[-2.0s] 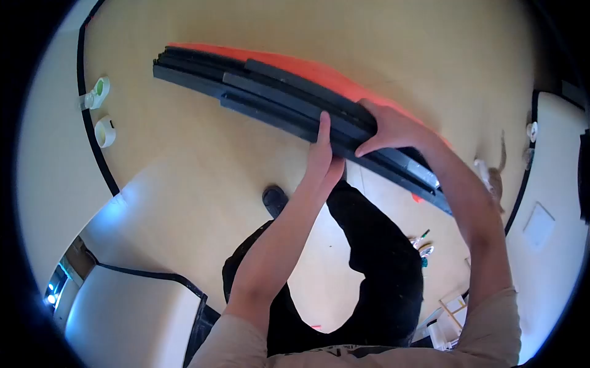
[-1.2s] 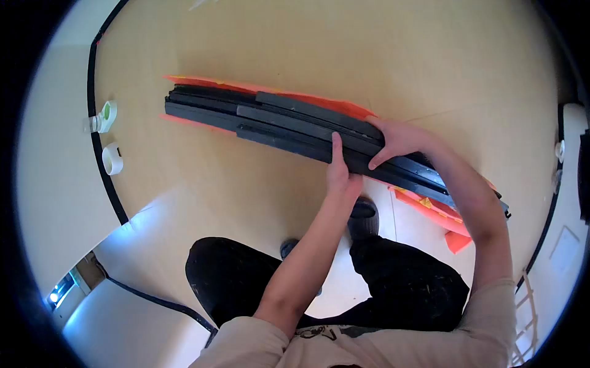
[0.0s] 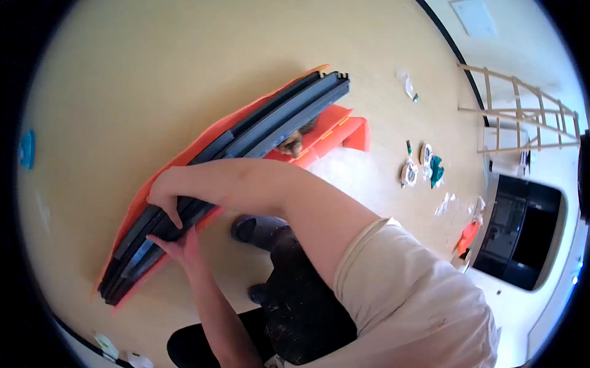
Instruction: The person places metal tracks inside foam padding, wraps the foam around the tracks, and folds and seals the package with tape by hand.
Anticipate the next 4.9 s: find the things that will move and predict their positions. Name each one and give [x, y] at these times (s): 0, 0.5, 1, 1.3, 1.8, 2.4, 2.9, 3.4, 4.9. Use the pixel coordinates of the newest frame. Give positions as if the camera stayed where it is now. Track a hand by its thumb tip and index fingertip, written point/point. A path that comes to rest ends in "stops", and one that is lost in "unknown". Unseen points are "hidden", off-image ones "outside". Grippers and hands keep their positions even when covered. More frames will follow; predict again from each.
bundle of dark metal tracks: [205, 166] [212, 152] [204, 151] [202, 151] [203, 150] [198, 178] [192, 171] [191, 170] [185, 175]
tabby kitten: [295, 139] [295, 139] [295, 139] [295, 139] [295, 139] [295, 139] [277, 135] [290, 132] [183, 54]
left hand: [145, 234]/[159, 210] [143, 219]/[160, 199] [142, 208]/[159, 191] [143, 207]/[159, 191] [147, 203]/[160, 190] [147, 179]/[142, 172] [159, 185]/[150, 177] [154, 181]/[145, 172] [157, 185]/[148, 178]
right hand: [183, 229]/[165, 212] [177, 216]/[170, 196] [166, 212]/[167, 190] [163, 211]/[164, 188] [164, 203]/[160, 177] [175, 202]/[164, 177] [283, 140]/[271, 124] [296, 144]/[279, 136] [177, 55]/[164, 47]

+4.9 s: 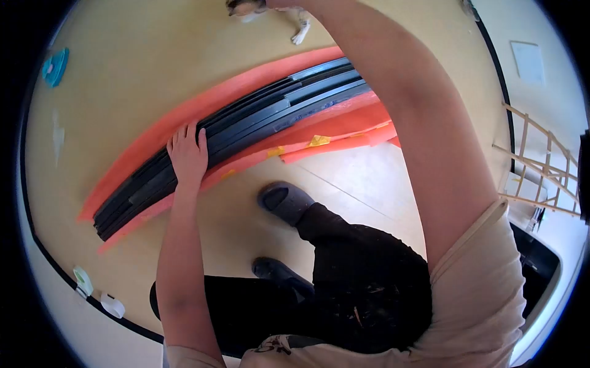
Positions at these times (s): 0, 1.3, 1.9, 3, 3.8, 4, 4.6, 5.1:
bundle of dark metal tracks: [232, 129] [219, 151] [217, 161] [250, 136] stops
orange foam padding sheet: [247, 158] [247, 158] [217, 133] [249, 156] [250, 158] [254, 159] [251, 162] [259, 159]
tabby kitten: [275, 7] [476, 164] stops
left hand: [200, 130]/[191, 121] [180, 147]/[180, 143] [179, 154]/[181, 139] [215, 173]/[202, 141] [216, 175]/[201, 144] [218, 177]/[202, 144] [219, 180]/[201, 141] [241, 176]/[268, 142]
right hand: [267, 7]/outside [287, 111]/[290, 92] [286, 119]/[270, 111] [324, 174]/[329, 170] [335, 132]/[345, 128] [352, 125]/[359, 105] [333, 108]/[326, 94] [330, 118]/[332, 104]

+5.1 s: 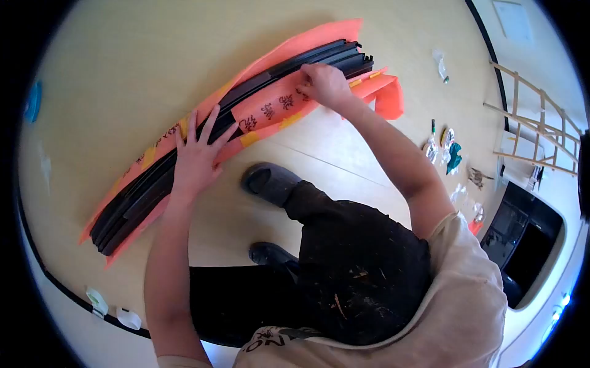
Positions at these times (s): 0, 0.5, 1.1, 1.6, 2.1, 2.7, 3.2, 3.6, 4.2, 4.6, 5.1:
bundle of dark metal tracks: [217, 121] [217, 121] [217, 121] [217, 121] [226, 107] [263, 85] [282, 62] [277, 70] [300, 62] [326, 59] [326, 59]
orange foam padding sheet: [232, 144] [237, 135] [244, 124] [244, 124] [251, 115] [281, 105] [328, 82] [307, 109] [339, 92] [334, 98] [311, 95]
right hand: [300, 89]/[300, 74] [359, 116]/[352, 121] [365, 64]/[366, 39] [346, 49]/[347, 32] [415, 63]/[416, 38] [373, 32]/[356, 30] [388, 43]/[369, 41] [405, 79]/[389, 74] [415, 85]/[396, 80] [382, 56]/[370, 41] [386, 58]/[378, 57]

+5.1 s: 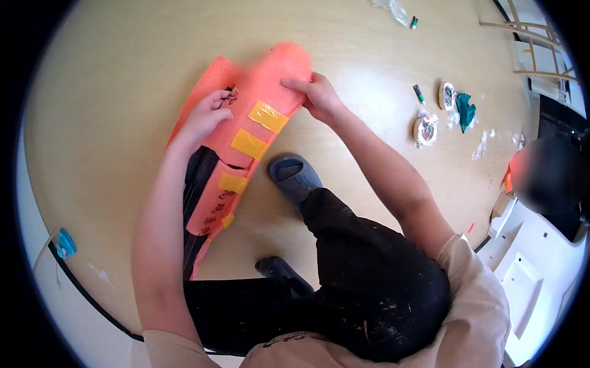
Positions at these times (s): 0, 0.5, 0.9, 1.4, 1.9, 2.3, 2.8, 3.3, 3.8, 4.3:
bundle of dark metal tracks: [198, 175] [211, 184] [207, 184] [215, 184] [235, 195] [239, 198] [249, 190] [252, 186] [237, 207] [221, 209]
orange foam padding sheet: [221, 189] [236, 189] [238, 189] [248, 190] [264, 196] [265, 197] [269, 196] [268, 197] [259, 206] [242, 207]
left hand: [228, 118]/[237, 96] [242, 106]/[213, 92] [247, 110]/[240, 109] [258, 115]/[260, 126] [267, 99]/[265, 95] [252, 100]/[275, 109] [270, 111]/[272, 107] [265, 123]/[264, 122] [270, 138]/[258, 118] [234, 117]/[234, 111]
right hand: [285, 79]/[285, 74] [279, 87]/[278, 88] [284, 89]/[277, 87] [287, 100]/[280, 83] [286, 90]/[279, 91] [277, 96]/[274, 100] [270, 104]/[269, 108] [282, 110]/[272, 116] [282, 96]/[282, 102] [267, 147]/[264, 107]

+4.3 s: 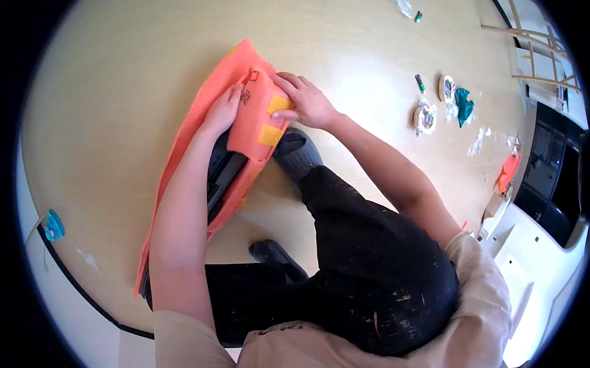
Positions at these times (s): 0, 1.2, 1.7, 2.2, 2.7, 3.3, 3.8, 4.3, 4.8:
bundle of dark metal tracks: [219, 179] [216, 180] [182, 194] [188, 193] [189, 199] [220, 188] [190, 190] [207, 203] [207, 203]
orange foam padding sheet: [242, 179] [242, 175] [231, 183] [227, 189] [231, 198] [238, 196] [240, 188] [209, 219] [198, 215]
left hand: [240, 88]/[239, 84] [244, 96]/[228, 89] [231, 169]/[203, 136] [239, 172]/[202, 136] [225, 154]/[209, 133] [235, 102]/[242, 111] [248, 118]/[228, 111] [283, 197]/[277, 167] [259, 175]/[259, 147]
right hand: [273, 115]/[273, 75] [252, 92]/[273, 80] [249, 84]/[267, 78] [241, 94]/[250, 89] [235, 96]/[249, 86] [236, 87]/[242, 91] [291, 82]/[298, 77] [215, 106]/[182, 95] [237, 136]/[221, 133]

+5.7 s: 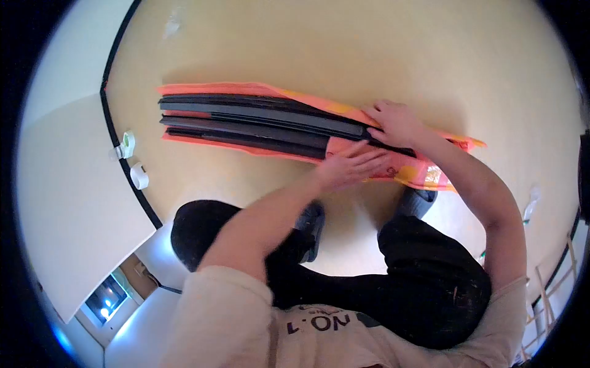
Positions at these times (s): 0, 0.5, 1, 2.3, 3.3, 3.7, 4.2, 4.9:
bundle of dark metal tracks: [300, 126] [300, 126] [322, 138] [329, 138] [319, 138] [303, 131] [301, 125] [306, 138]
orange foam padding sheet: [332, 147] [337, 143] [337, 134] [339, 129] [341, 131] [293, 126] [297, 126] [328, 135]
left hand: [360, 175]/[383, 161] [321, 151]/[341, 137] [324, 149]/[335, 106] [322, 149]/[346, 130] [329, 152]/[345, 133] [330, 147]/[343, 131] [307, 148]/[298, 127] [245, 118]/[259, 113]
right hand: [371, 133]/[366, 110] [372, 136]/[362, 121] [360, 144]/[357, 124] [415, 186]/[402, 165] [439, 157]/[439, 145] [348, 159]/[342, 110] [340, 145]/[337, 104] [346, 153]/[330, 116]

